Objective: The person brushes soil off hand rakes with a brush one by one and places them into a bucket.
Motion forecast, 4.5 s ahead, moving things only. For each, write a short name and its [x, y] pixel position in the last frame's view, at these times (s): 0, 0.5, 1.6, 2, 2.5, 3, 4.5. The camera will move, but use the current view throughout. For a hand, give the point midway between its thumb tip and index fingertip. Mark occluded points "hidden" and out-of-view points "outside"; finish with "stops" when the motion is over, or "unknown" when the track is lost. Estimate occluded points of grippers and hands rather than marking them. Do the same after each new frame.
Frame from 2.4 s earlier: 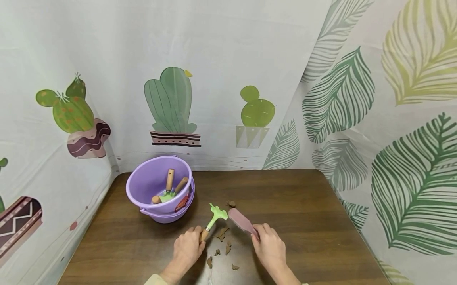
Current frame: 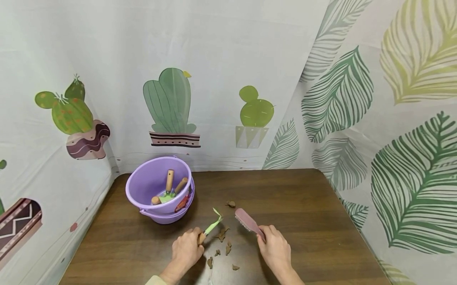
pink brush with white bristles: [255, 227] [255, 227] [255, 227] [255, 227] [255, 227] [254, 227] [242, 225]
right hand: [260, 233] [260, 233] [261, 234] [260, 234] [261, 234] [260, 233] [247, 228]

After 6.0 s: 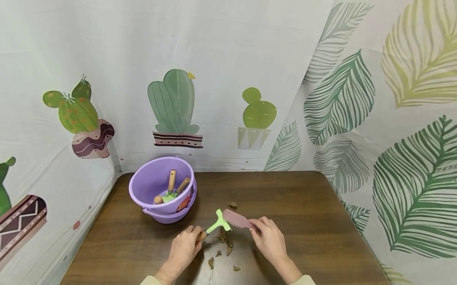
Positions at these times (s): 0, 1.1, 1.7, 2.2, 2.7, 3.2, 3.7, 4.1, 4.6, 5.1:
green hand rake with wooden handle: [213, 227] [213, 226] [210, 225] [210, 227] [211, 218] [209, 206] [201, 193] [187, 184] [170, 179] [164, 180]
pink brush with white bristles: [248, 224] [250, 223] [254, 228] [260, 229] [262, 227] [263, 227] [264, 226] [265, 227] [268, 226] [269, 227]
left hand: [201, 239] [202, 238] [200, 236] [199, 237] [199, 227] [196, 215] [188, 201] [176, 192] [159, 191] [151, 188]
right hand: [253, 227] [255, 226] [259, 232] [265, 232] [267, 232] [269, 232] [270, 232] [271, 232] [273, 232] [275, 233]

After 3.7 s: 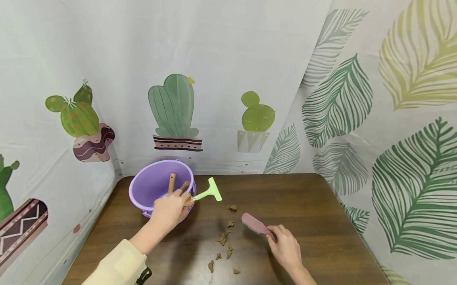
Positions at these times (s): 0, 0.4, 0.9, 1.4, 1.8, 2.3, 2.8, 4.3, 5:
green hand rake with wooden handle: [201, 196] [187, 187] [170, 182] [164, 183] [162, 184] [151, 203] stops
pink brush with white bristles: [264, 229] [265, 229] [268, 229] [269, 230] [270, 230] [270, 230] [270, 230] [273, 230] [278, 232]
left hand: [188, 204] [176, 194] [159, 193] [151, 190] [150, 190] [149, 188] [149, 189] [165, 193] [169, 200]
right hand: [269, 234] [271, 234] [273, 234] [275, 235] [275, 236] [276, 236] [275, 236] [279, 236] [283, 238]

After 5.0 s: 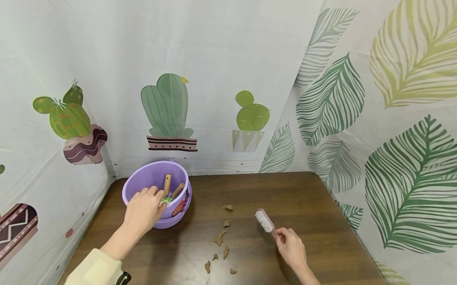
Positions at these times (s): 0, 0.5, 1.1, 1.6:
left hand: [163, 201] [167, 213] [164, 221] [164, 223]

